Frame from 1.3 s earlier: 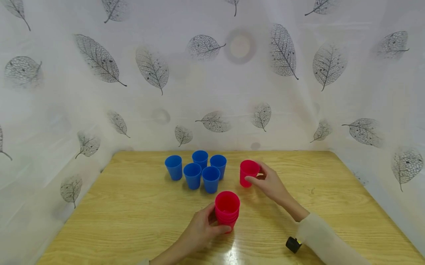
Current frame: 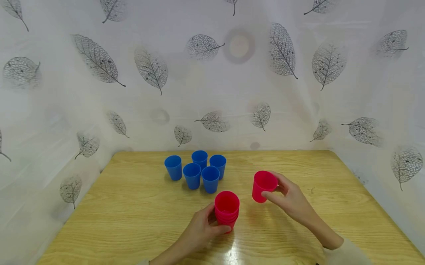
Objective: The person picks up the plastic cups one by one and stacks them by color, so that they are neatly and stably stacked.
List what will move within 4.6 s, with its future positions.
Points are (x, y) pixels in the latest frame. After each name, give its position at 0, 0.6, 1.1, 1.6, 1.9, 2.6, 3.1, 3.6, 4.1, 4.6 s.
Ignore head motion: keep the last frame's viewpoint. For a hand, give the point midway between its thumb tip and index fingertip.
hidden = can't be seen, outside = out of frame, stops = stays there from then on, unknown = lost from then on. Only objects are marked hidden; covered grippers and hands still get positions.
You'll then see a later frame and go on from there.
red plastic cup: (264, 186) (263, 190) (257, 190) (242, 184) (232, 186) (232, 189) (231, 191) (230, 198) stops
right hand: (262, 184) (262, 188) (256, 187) (240, 182) (231, 183) (230, 187) (230, 188) (231, 192) (239, 187) (245, 182)

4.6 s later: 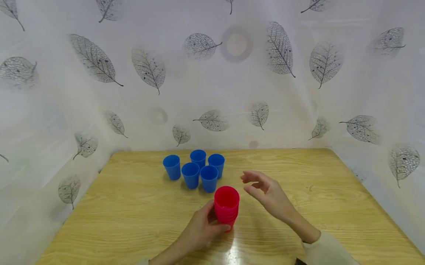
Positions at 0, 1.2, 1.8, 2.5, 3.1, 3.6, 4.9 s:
red plastic cup: (226, 199) (209, 197) (193, 195) (170, 189) (150, 181) (137, 174) (134, 171)
stack of red plastic cups: (226, 213) (210, 211) (195, 209) (174, 203) (156, 194) (143, 186) (141, 185)
left hand: (229, 214) (212, 213) (198, 210) (176, 204) (158, 195) (146, 188) (168, 192)
right hand: (243, 181) (235, 181) (228, 180) (218, 181) (213, 182) (212, 181) (209, 181)

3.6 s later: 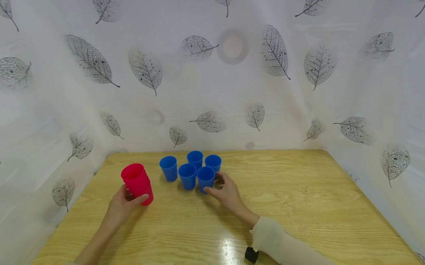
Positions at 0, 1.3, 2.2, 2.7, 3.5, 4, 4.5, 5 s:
blue plastic cup: (206, 179) (206, 180) (212, 187) (218, 190) (227, 195) (234, 200) (245, 203) (253, 204)
left hand: (142, 189) (165, 193) (175, 182) (180, 181) (185, 176) (185, 173) (187, 173) (189, 176)
right hand: (208, 181) (206, 182) (211, 189) (216, 192) (225, 197) (232, 202) (243, 205) (250, 206)

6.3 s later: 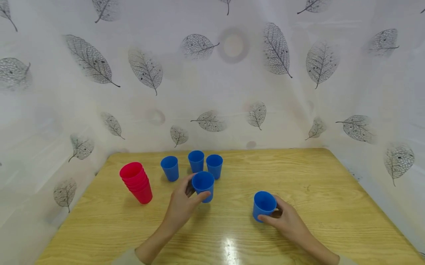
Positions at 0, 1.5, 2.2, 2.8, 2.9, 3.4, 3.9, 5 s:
blue plastic cup: (264, 206) (257, 209) (256, 213) (255, 215) (255, 215) stops
blue plastic cup: (203, 186) (255, 181) (261, 193) (261, 198) stops
left hand: (204, 182) (257, 179) (263, 189) (262, 195) (262, 195) (254, 189) (231, 181) (210, 168)

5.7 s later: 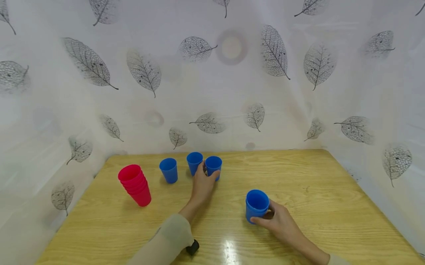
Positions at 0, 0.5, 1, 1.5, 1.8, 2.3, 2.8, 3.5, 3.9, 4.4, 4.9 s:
blue plastic cup: (257, 201) (257, 201) (257, 202) (257, 201) (257, 201) (257, 201) (258, 202) (258, 208) stops
blue plastic cup: (213, 166) (213, 167) (215, 170) (220, 176) (226, 177) (235, 176) (247, 180) (258, 187) (260, 192) (259, 196) (258, 199)
left hand: (210, 165) (213, 164) (215, 166) (222, 172) (227, 173) (236, 172) (249, 176) (261, 183) (262, 187) (261, 192) (257, 192)

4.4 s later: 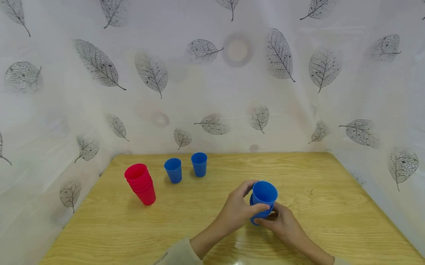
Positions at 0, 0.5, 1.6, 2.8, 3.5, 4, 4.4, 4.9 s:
blue plastic cup: (173, 170) (173, 170) (173, 170) (173, 170) (173, 169) (175, 171) (181, 177) (202, 185)
left hand: (265, 193) (261, 193) (216, 184) (169, 172) (171, 165) (174, 166) (181, 172) (202, 178)

